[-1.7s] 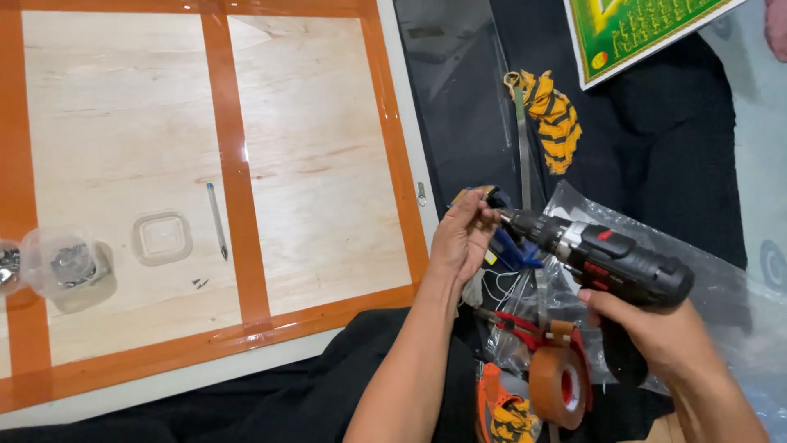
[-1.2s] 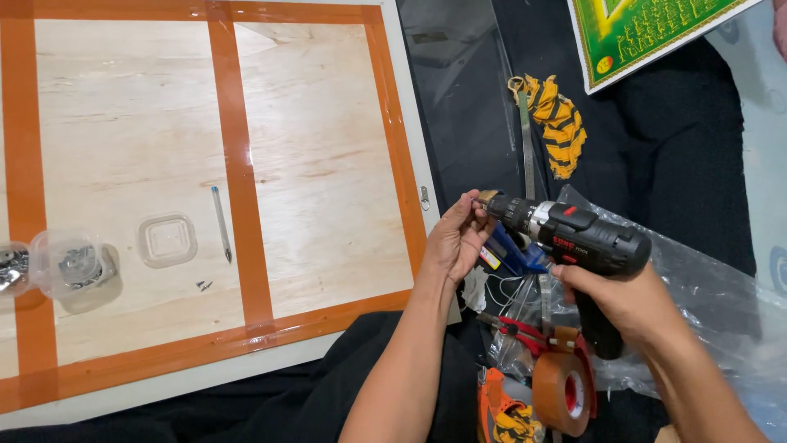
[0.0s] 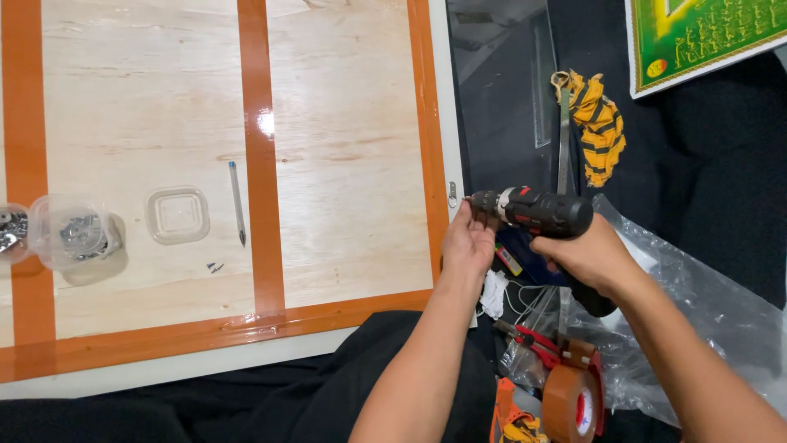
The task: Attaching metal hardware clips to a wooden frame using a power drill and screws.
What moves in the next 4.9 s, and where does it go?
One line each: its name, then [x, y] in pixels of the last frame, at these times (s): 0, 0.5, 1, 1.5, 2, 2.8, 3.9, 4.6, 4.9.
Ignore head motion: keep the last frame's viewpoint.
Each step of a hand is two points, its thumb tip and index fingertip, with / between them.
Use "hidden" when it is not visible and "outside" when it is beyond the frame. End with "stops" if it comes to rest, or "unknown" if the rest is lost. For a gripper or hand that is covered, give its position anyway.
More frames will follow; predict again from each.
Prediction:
black cordless drill: [541, 212] [531, 192] [526, 186] [525, 184] [525, 181] [512, 159] [502, 137] stops
small dark screw: [466, 198] [458, 189] [457, 189] [456, 188] [456, 187] [448, 183] hidden hidden hidden
left hand: [467, 202]/[469, 196] [470, 200]/[460, 188] [470, 203]/[459, 190] [469, 201]/[459, 190] [467, 201]/[458, 190] [481, 198]/[483, 189] [449, 190]/[448, 176] stops
right hand: [532, 243]/[540, 257] [521, 226]/[527, 231] [527, 222]/[529, 222] [525, 218]/[526, 218] [525, 216]/[522, 213] [515, 195]/[516, 195] [508, 174]/[519, 173] [512, 174]/[523, 174] [509, 174]/[516, 174]

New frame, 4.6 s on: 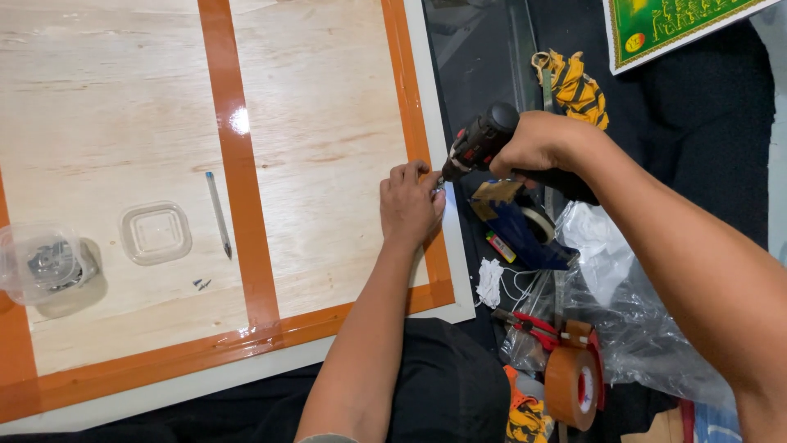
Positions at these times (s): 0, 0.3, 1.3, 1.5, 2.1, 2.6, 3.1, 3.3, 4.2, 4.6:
black cordless drill: [487, 137] [487, 140] [492, 145] [492, 145] [490, 146] [490, 146] [485, 109] [386, 194] [357, 233] [345, 262]
small dark screw: hidden hidden hidden hidden hidden hidden hidden hidden [194, 288] [189, 271]
left hand: [438, 190]/[437, 176] [438, 192]/[437, 177] [440, 192]/[438, 176] [439, 192]/[438, 176] [438, 191]/[438, 178] [438, 191]/[438, 177] [439, 190]/[431, 159] [349, 272]/[344, 252] [184, 290]/[189, 283] [179, 283]/[182, 267]
right hand: [502, 175]/[513, 174] [499, 176]/[506, 175] [505, 175]/[510, 175] [504, 176]/[510, 177] [505, 177]/[515, 180] [501, 177]/[514, 180] [457, 162]/[465, 167] [351, 236]/[362, 232] [344, 275]/[343, 263] [342, 316]/[334, 294]

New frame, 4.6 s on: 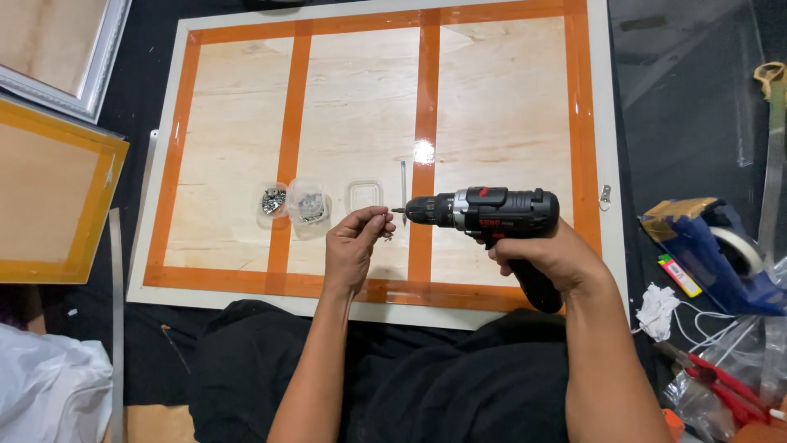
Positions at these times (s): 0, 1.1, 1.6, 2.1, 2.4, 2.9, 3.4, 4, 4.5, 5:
black cordless drill: [502, 214] [509, 218] [727, 175] [720, 172] [713, 161] [705, 150] [699, 143] [692, 141] [688, 128] [686, 129]
small dark screw: [389, 212] [400, 223] [572, 178] [618, 195] [614, 193] [612, 193] [612, 192] [613, 192] [609, 178] [610, 177]
left hand: [381, 218]/[385, 209] [393, 223]/[399, 218] [567, 180]/[567, 179] [618, 195]/[621, 196] [617, 204]/[613, 192] [615, 208]/[612, 194] [617, 208]/[614, 193] [617, 206]/[617, 198] [579, 186]/[598, 167] [581, 180]/[599, 166]
right hand: [491, 257]/[488, 240] [493, 261]/[493, 251] [696, 231]/[694, 231] [715, 222]/[725, 236] [715, 214]/[718, 224] [710, 198]/[713, 202] [705, 191]/[717, 201] [703, 188]/[710, 191] [695, 177]/[703, 176] [699, 175]/[704, 177]

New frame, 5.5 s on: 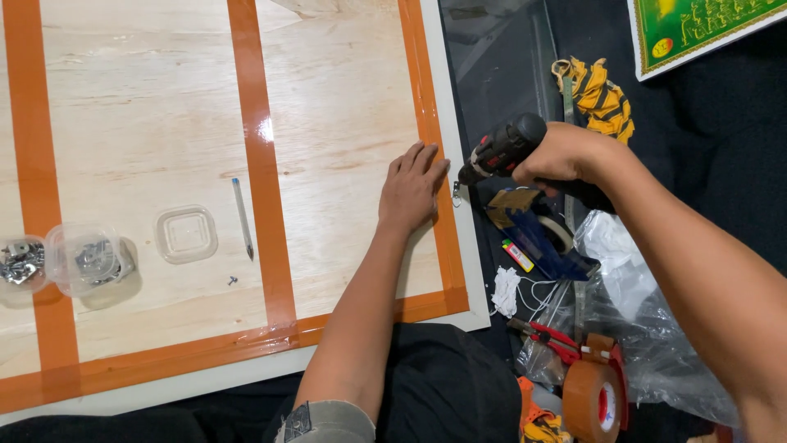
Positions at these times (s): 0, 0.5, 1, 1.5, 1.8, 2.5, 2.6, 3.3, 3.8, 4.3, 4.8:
black cordless drill: [509, 146] [512, 148] [482, 152] [322, 262] [334, 258] stops
left hand: [432, 181]/[447, 165] [434, 177]/[445, 149] [262, 358]/[265, 317] [177, 352]/[164, 328] [147, 355]/[145, 334] [183, 379]/[183, 350] [206, 379]/[208, 352] outside/[335, 415] outside/[268, 430] outside/[148, 418] outside
right hand: [524, 178]/[531, 183] [528, 186]/[533, 186] [486, 206]/[485, 190] [346, 291]/[342, 246] [357, 289]/[362, 247] [348, 317]/[360, 269] [354, 334]/[364, 287] outside outside [201, 286]/[207, 255] [115, 315]/[131, 291]

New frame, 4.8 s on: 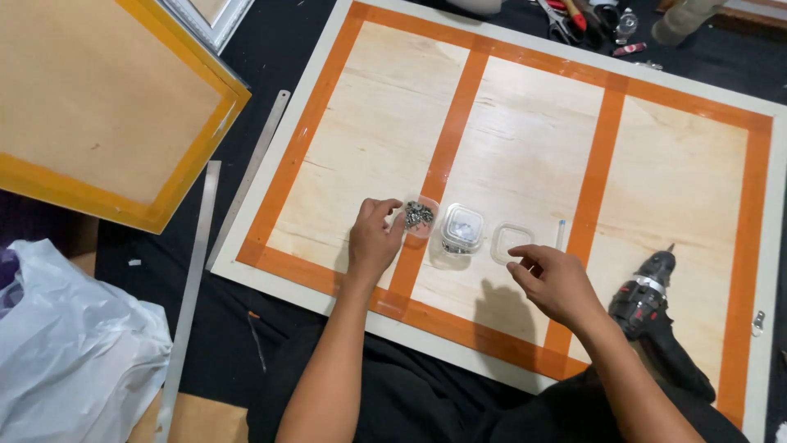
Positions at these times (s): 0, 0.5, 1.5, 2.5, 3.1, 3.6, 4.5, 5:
clear square plastic lid: [462, 225] [462, 225] [425, 198] [399, 191] [400, 191] [391, 214] [410, 219] [417, 226]
silver metal hanger clip: hidden hidden hidden hidden hidden [427, 218] [520, 267] hidden
left hand: [402, 216]/[401, 207] [402, 221]/[407, 217] [408, 206]/[408, 192] [378, 197]/[391, 206] [380, 192]/[392, 199] [364, 206]/[382, 199] [428, 217]/[399, 220] [446, 245]/[424, 198]
right hand: [514, 267]/[511, 256] [491, 263]/[487, 256] [488, 271]/[478, 258] [432, 214]/[435, 211] [426, 227]/[432, 223] [436, 213]/[431, 213] [528, 253]/[522, 256] [541, 218]/[528, 236]

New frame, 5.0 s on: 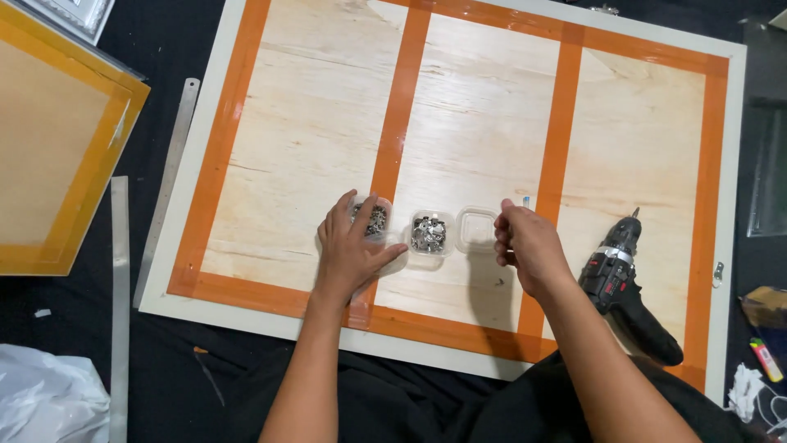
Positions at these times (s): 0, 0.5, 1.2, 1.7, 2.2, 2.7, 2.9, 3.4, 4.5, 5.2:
clear plastic tub of dark screws: [370, 219] [379, 217] [388, 205] [405, 185] stops
clear plastic tub of silver clips: [428, 235] [430, 226] [445, 206] stops
clear square plastic lid: [371, 229] [385, 230] [387, 223] [410, 207] [405, 212] stops
clear square plastic lid: [478, 229] [478, 229] [480, 227] [489, 212] stops
silver metal hanger clip: hidden hidden hidden hidden [460, 246] [438, 252] [439, 251] [440, 265] [440, 256] [427, 241]
left hand: [407, 247]/[375, 196] [412, 237]/[368, 201] [397, 210]/[367, 217] [403, 212]/[363, 192] [462, 263]/[444, 251] [428, 250]/[434, 227] [434, 259]/[431, 252] [436, 269]/[438, 265] [440, 268]/[433, 262] [425, 248]/[422, 240]
right hand: [506, 204]/[494, 225] [451, 234]/[449, 255] [487, 232]/[504, 231] [530, 254]/[526, 261] [469, 236]/[457, 223] [448, 247]/[440, 235] [449, 249]/[441, 235] [446, 247]/[435, 234] [445, 243]/[434, 228] [443, 239]/[441, 222]

